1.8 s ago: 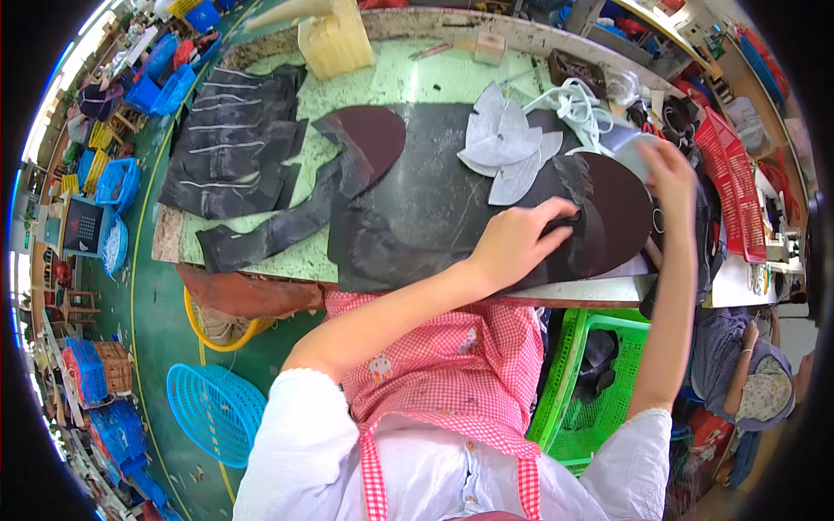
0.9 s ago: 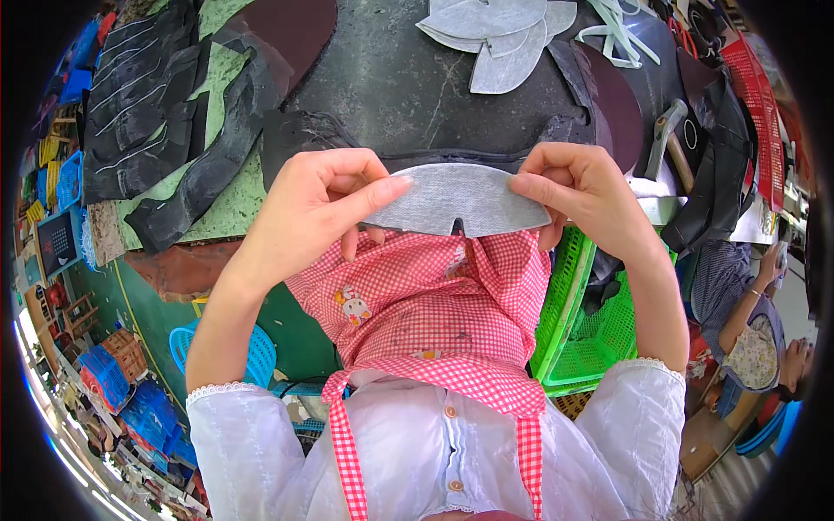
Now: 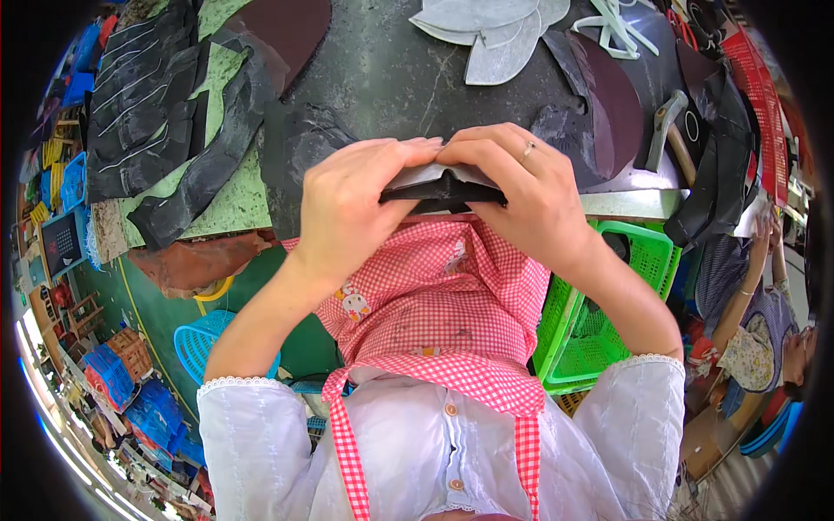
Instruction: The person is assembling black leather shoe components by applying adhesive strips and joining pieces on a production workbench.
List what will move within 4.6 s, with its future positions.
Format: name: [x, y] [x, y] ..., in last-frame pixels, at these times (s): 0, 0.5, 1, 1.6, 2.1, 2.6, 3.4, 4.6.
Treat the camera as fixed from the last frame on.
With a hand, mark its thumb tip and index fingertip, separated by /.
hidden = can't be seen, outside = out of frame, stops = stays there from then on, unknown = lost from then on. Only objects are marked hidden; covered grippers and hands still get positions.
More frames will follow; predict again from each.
black leather shoe upper with maroon toe: [450, 193] [468, 181] [543, 139] [498, 154] stops
gray notched heel stiffener: [443, 173] [446, 218] [515, 164] [417, 176] stops
bundle of white adhesive strips: [615, 23] [615, 23] outside outside outside outside outside outside
white adhesive strip: hidden hidden hidden hidden hidden hidden [607, 10] [650, 32]
left hand: [416, 190]/[432, 150] [382, 240]/[418, 217] [444, 211]/[518, 170] [583, 69]/[607, 21] [590, 25]/outside outside outside outside
right hand: [468, 195]/[456, 162] [542, 226]/[508, 204] [587, 27]/[597, 23] [675, 75]/[669, 77] [632, 62]/[648, 60] [623, 7]/[608, 8] [620, 21]/[605, 6] [647, 32]/[641, 31]

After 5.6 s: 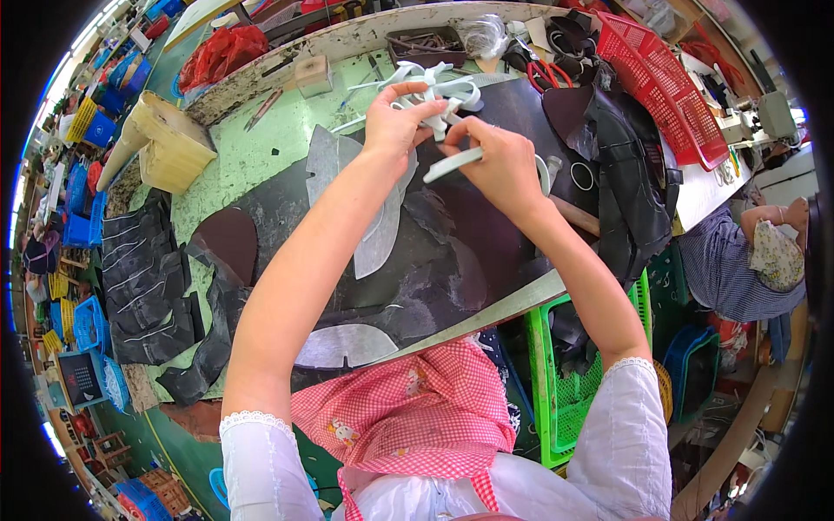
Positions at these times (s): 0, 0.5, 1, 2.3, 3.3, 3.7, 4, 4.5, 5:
black leather shoe upper with maroon toe: [388, 313] [388, 313] [388, 313] [360, 344] [370, 346] [380, 341] [388, 340] [378, 336] [365, 339]
gray notched heel stiffener: [343, 345] [343, 345] [343, 345] [343, 345] [343, 345] [375, 362] [385, 355] [372, 355] [340, 367]
bundle of white adhesive strips: [437, 94] [432, 95] [418, 156] stops
white adhesive strip: [467, 158] [514, 133] [462, 204] [345, 366] [351, 357] [370, 347] [376, 344] [371, 338] [358, 344]
left hand: [444, 102]/[425, 87] [393, 104]/[400, 87] [403, 276]/[422, 285] [308, 389]/[308, 374] [300, 387]/[319, 369] [367, 418]/[372, 376] [379, 419]/[380, 368] [406, 401]/[407, 351] [432, 371]/[426, 311]
right hand: [449, 149]/[459, 141] [496, 146]/[502, 162] [483, 158]/[463, 153] [347, 369]/[352, 363] [375, 352]/[376, 342] [401, 338]/[404, 322] [408, 334]/[414, 318] [441, 304]/[440, 290] [446, 288]/[440, 278]

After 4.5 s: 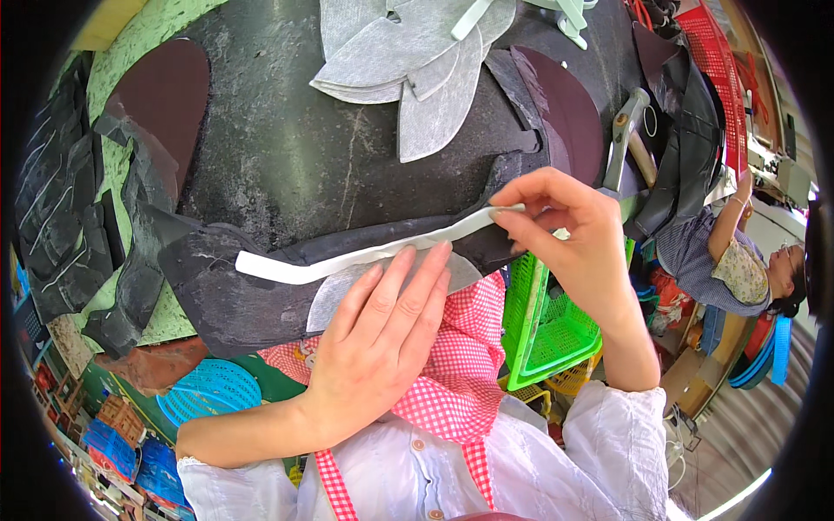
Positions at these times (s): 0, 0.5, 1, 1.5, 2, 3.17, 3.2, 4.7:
black leather shoe upper with maroon toe: [378, 240] [364, 244] [393, 225] [480, 129] [398, 229] [419, 235] [417, 240] [476, 253]
gray notched heel stiffener: [391, 280] [341, 299] [421, 264] [496, 193] [444, 293] [429, 284] [427, 279] hidden
white adhesive strip: [384, 250] [363, 258] [370, 234] [440, 121] [377, 244] [333, 247] [332, 246] [534, 268]
left hand: [419, 335]/[440, 275] [460, 299]/[478, 222] [379, 309]/[411, 271] [352, 257]/[401, 228] [378, 325]/[400, 295] [387, 322]/[402, 294] [387, 321]/[405, 291] [371, 262]/[422, 231]
right hand: [502, 217]/[503, 197] [509, 196]/[502, 179] [504, 221]/[516, 178] [606, 215]/[593, 183] [437, 212]/[431, 197] [437, 284]/[447, 264] [433, 279]/[448, 259] [439, 322]/[429, 287]

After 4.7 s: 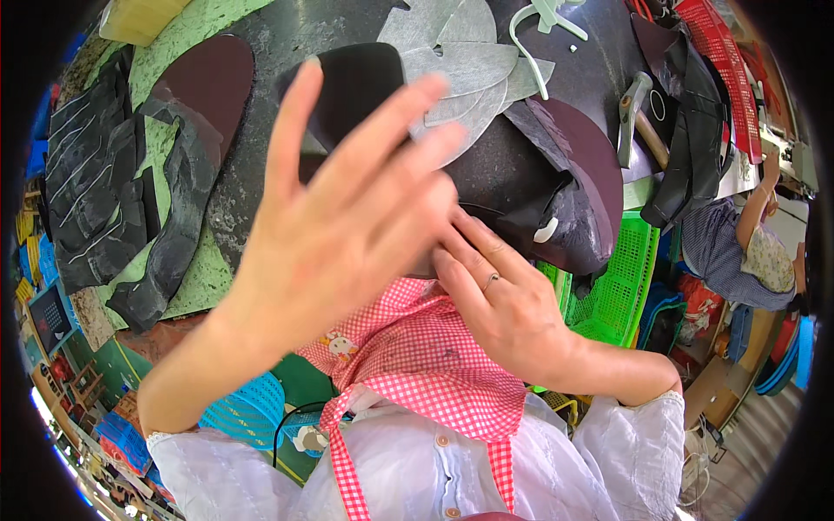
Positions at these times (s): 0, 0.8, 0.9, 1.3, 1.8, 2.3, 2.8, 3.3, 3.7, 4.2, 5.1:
black leather shoe upper with maroon toe: [489, 215] [468, 221] [458, 212] [418, 226] [426, 228] [418, 228] [373, 235] [372, 223] [319, 218] [424, 214] [398, 225]
gray notched heel stiffener: hidden [372, 256] [369, 257] [475, 264] [464, 271] [461, 273] [474, 271] [406, 257] [405, 269] [403, 284] hidden
white adhesive strip: [546, 231] [527, 220] [520, 211] [515, 209] [514, 219] [512, 218] [512, 215] [463, 210] [457, 215] [464, 225] hidden
left hand: [391, 224]/[436, 187] [306, 204]/[263, 171] [308, 205]/[258, 185] [276, 202]/[271, 138] [266, 211]/[275, 185] [251, 212]/[277, 187] [286, 298]/[288, 224] [293, 261]/[314, 228] [443, 219]/[420, 183] [448, 205]/[436, 179] [428, 234]/[475, 182]
right hand: [459, 294]/[448, 257] [386, 255]/[373, 207] [378, 237]/[372, 204] [352, 280]/[328, 235] [333, 280]/[306, 217] [338, 286]/[305, 234] [375, 315]/[352, 264] [533, 236]/[536, 192] [496, 223]/[518, 178] [490, 213]/[495, 204] [535, 191]/[500, 173]

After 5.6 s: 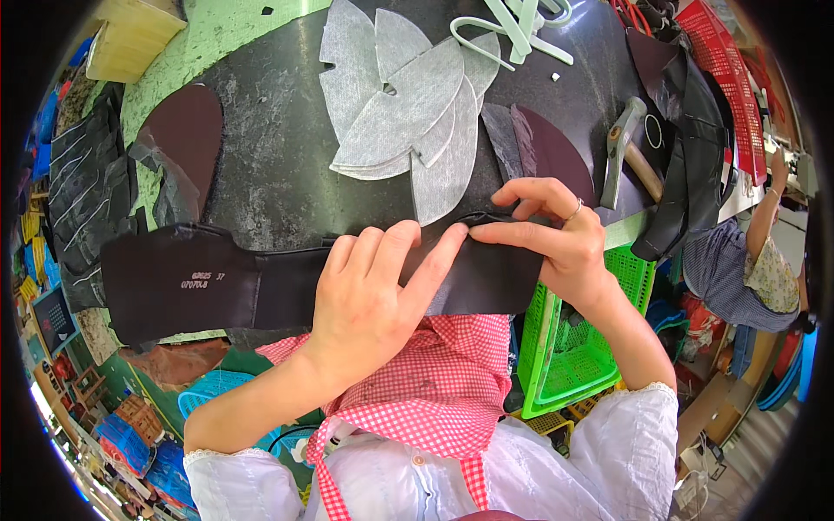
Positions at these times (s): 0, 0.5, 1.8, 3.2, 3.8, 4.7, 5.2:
black leather shoe upper with maroon toe: [371, 276] [346, 273] [337, 253] hidden [722, 159] [679, 139] [679, 139]
black leather shoe upper with maroon toe: [176, 195] [176, 195] [176, 195] [176, 195] [176, 195] [176, 195] [312, 267]
stack of gray heel stiffeners: [407, 107] [407, 107] [407, 107] [407, 107] [395, 106] [332, 26] [337, 27]
left hand: [409, 275]/[459, 222] [424, 277]/[457, 228] [277, 300]/[313, 267] unknown
right hand: [518, 244]/[484, 227] [550, 234]/[517, 212] [398, 324]/[351, 290] [766, 210]/[768, 178] [663, 91]/[682, 73] [399, 38]/[376, 14] [383, 48]/[365, 4]

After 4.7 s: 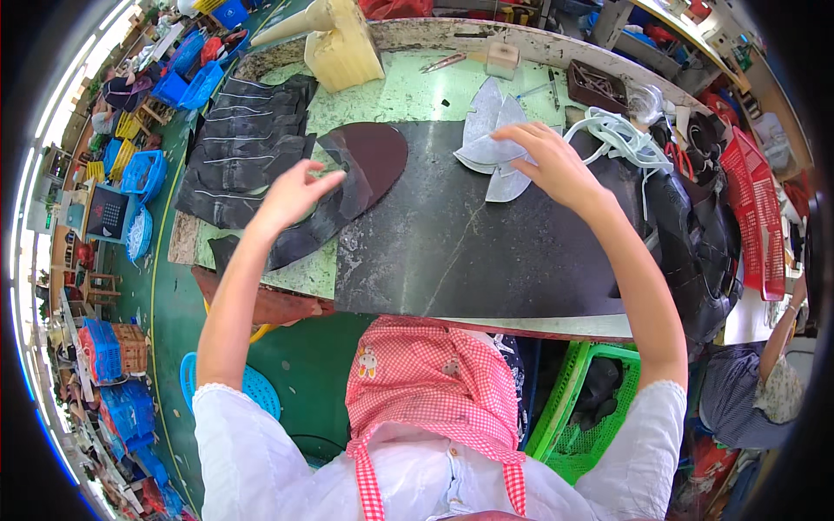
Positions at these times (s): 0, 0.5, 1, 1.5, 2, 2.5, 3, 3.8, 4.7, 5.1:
black leather shoe upper with maroon toe: [326, 215] [423, 273] [444, 269] [440, 269] [428, 290] [485, 306] [489, 252] [486, 270] [491, 285] [491, 285]
gray notched heel stiffener: [498, 147] [492, 147] [500, 148] [660, 131] [510, 234] [583, 257] [478, 280] [467, 285] [470, 301] [470, 301]
left hand: [343, 178]/[325, 172] [480, 286]/[490, 248] [509, 226]/[507, 191] [437, 256]/[460, 211] [390, 309]/[419, 259] [467, 343]/[503, 291] [439, 269]/[442, 274] [453, 303]/[478, 264] [441, 307]/[465, 294] [563, 172]/[589, 151]
right hand: [521, 161]/[511, 140] [509, 163]/[507, 130] [511, 161]/[510, 139] [684, 145]/[674, 135] [564, 217]/[549, 213] [640, 231]/[629, 232] [526, 261]/[529, 267] [494, 307]/[487, 276] [590, 215]/[578, 200] [609, 188]/[598, 178]

